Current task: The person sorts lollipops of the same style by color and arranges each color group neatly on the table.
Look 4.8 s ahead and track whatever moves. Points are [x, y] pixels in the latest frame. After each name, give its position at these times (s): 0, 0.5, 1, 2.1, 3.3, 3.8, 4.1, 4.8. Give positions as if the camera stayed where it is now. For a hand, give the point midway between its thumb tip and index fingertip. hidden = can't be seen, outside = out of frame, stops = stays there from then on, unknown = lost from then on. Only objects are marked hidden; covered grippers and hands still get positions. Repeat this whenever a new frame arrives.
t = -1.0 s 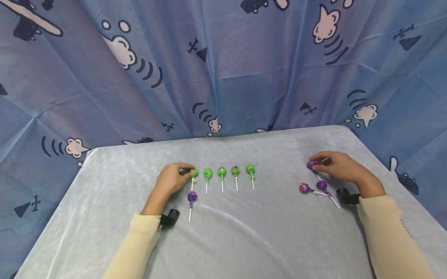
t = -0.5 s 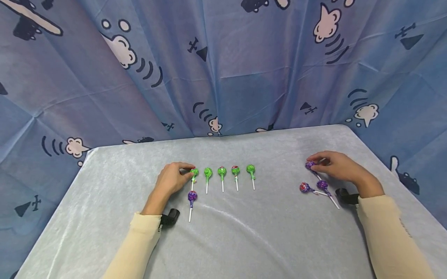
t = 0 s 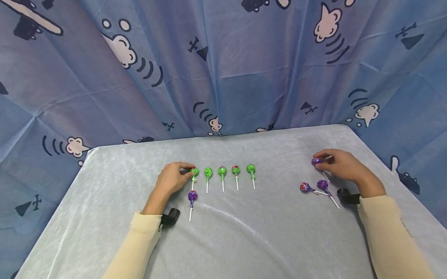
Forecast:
purple lollipop: [319, 165] [316, 164] [316, 165] [319, 166] [315, 162] [308, 161] [302, 159] [263, 157]
right hand: [320, 163] [319, 164] [319, 164] [321, 163] [318, 158] [312, 156] [305, 154] [269, 152]

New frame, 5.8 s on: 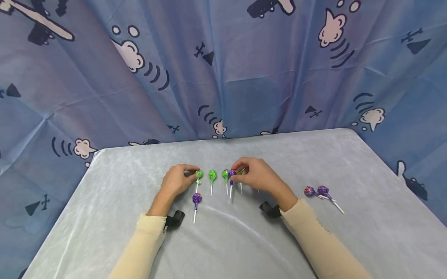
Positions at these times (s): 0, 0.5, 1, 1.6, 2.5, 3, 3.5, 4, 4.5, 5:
purple lollipop: [232, 180] [222, 189] [212, 197] [212, 202] stops
right hand: [239, 175] [229, 185] [220, 192] [219, 198] [220, 197] [222, 194] [231, 189] [255, 183] [286, 184] [315, 180]

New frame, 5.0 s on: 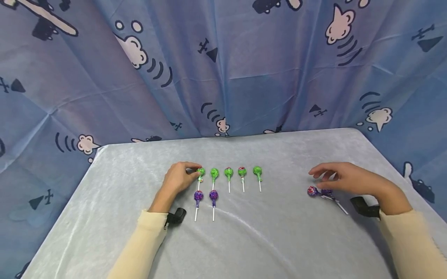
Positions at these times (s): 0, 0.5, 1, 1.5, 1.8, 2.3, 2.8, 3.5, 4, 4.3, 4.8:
purple lollipop: [330, 195] [330, 195] [330, 195] [327, 181] [325, 178] [321, 177] [321, 178] [324, 176] [323, 176] [315, 175] [298, 172]
right hand: [319, 180] [332, 190] [331, 190] [329, 177] [328, 174] [324, 174] [324, 174] [325, 172] [324, 172] [316, 172] [301, 169]

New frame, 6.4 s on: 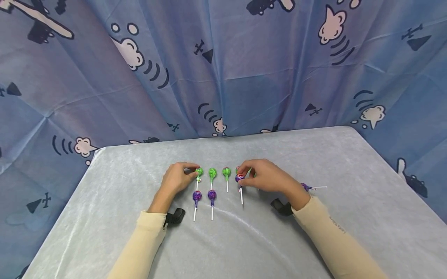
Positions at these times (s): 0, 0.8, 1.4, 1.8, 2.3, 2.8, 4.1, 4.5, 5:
purple lollipop: [240, 184] [230, 196] stops
purple lollipop: [308, 188] [308, 188] [308, 188] [308, 188] [308, 188] [308, 188] [308, 170] [309, 175] [304, 179]
right hand: [245, 179] [236, 192] [236, 194] [238, 193] [260, 186] [295, 177] [309, 172] stops

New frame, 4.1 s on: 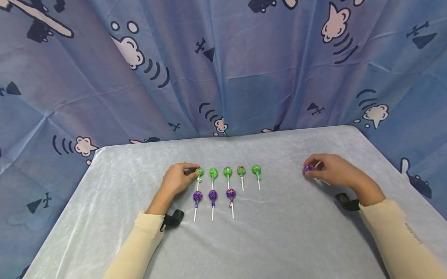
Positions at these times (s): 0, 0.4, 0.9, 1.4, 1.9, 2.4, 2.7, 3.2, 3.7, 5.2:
purple lollipop: [311, 171] [312, 175] [307, 180] [304, 181] [300, 181] [300, 181] [301, 179] [301, 178] [298, 178] [248, 196]
right hand: [311, 172] [312, 175] [310, 175] [307, 176] [305, 176] [304, 176] [306, 174] [306, 172] [303, 173] [254, 192]

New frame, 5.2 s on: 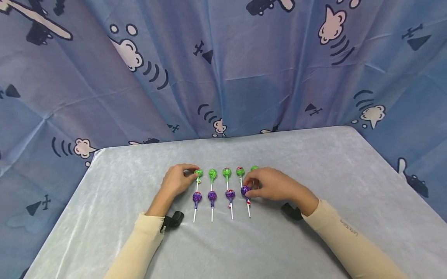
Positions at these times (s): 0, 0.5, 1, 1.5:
right hand: [252, 192] [252, 195] [252, 195] [256, 181]

